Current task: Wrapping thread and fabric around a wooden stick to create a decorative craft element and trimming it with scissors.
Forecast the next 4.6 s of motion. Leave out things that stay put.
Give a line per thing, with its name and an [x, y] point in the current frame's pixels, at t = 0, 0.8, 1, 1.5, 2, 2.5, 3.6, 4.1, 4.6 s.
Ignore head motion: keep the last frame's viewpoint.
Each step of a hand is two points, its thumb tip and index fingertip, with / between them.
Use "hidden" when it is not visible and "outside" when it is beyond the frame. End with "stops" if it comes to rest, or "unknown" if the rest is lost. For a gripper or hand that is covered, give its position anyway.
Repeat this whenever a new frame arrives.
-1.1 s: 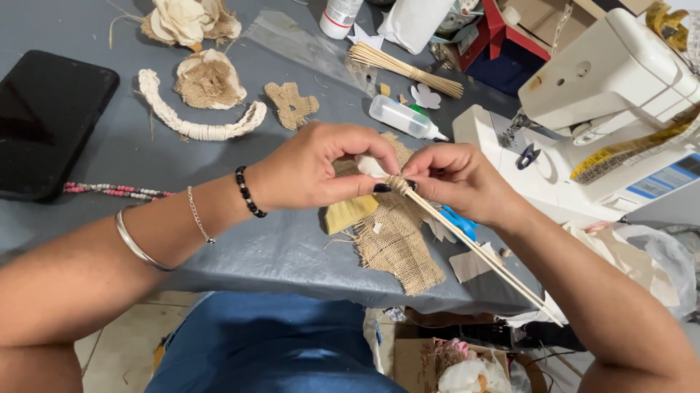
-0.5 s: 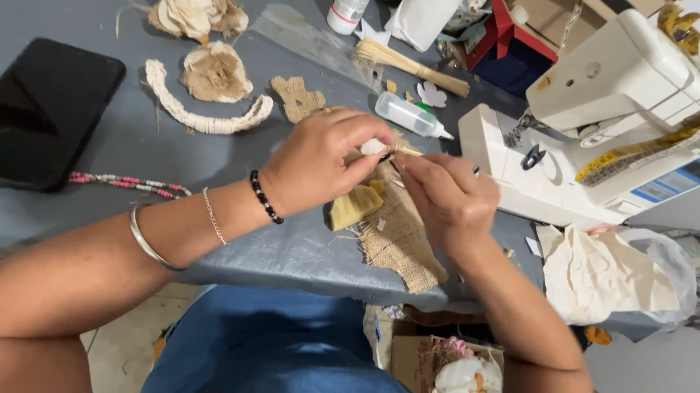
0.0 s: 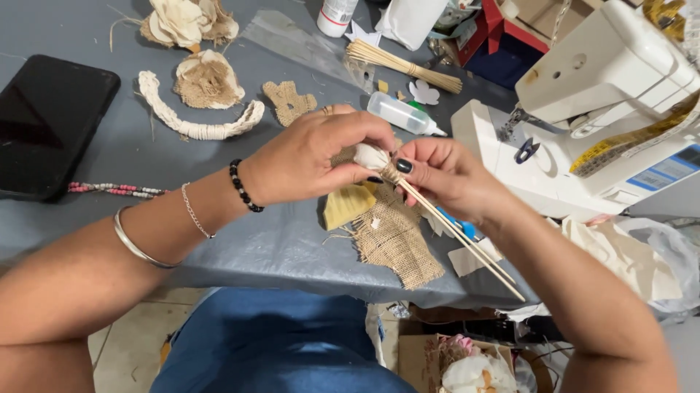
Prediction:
wooden sticks with white fabric bud and twine wrap: [396, 178] [484, 154] [502, 168] [463, 127] [452, 115] hidden [390, 188] [468, 142] hidden
left hand: [373, 163]/[399, 150] [504, 177]/[507, 173] [537, 201]/[537, 191] [464, 147]/[458, 144] [440, 133]/[450, 133] [423, 165]/[416, 157] [373, 201]/[352, 196] [479, 188]/[490, 149] [491, 145]/[456, 164]
right hand: [398, 169]/[392, 174] [479, 149]/[463, 159] [470, 165]/[455, 202] [465, 157]/[448, 145] [461, 148]/[455, 134] [428, 164]/[427, 158] [417, 189]/[415, 184] [476, 163]/[461, 153] [556, 155]/[560, 121]

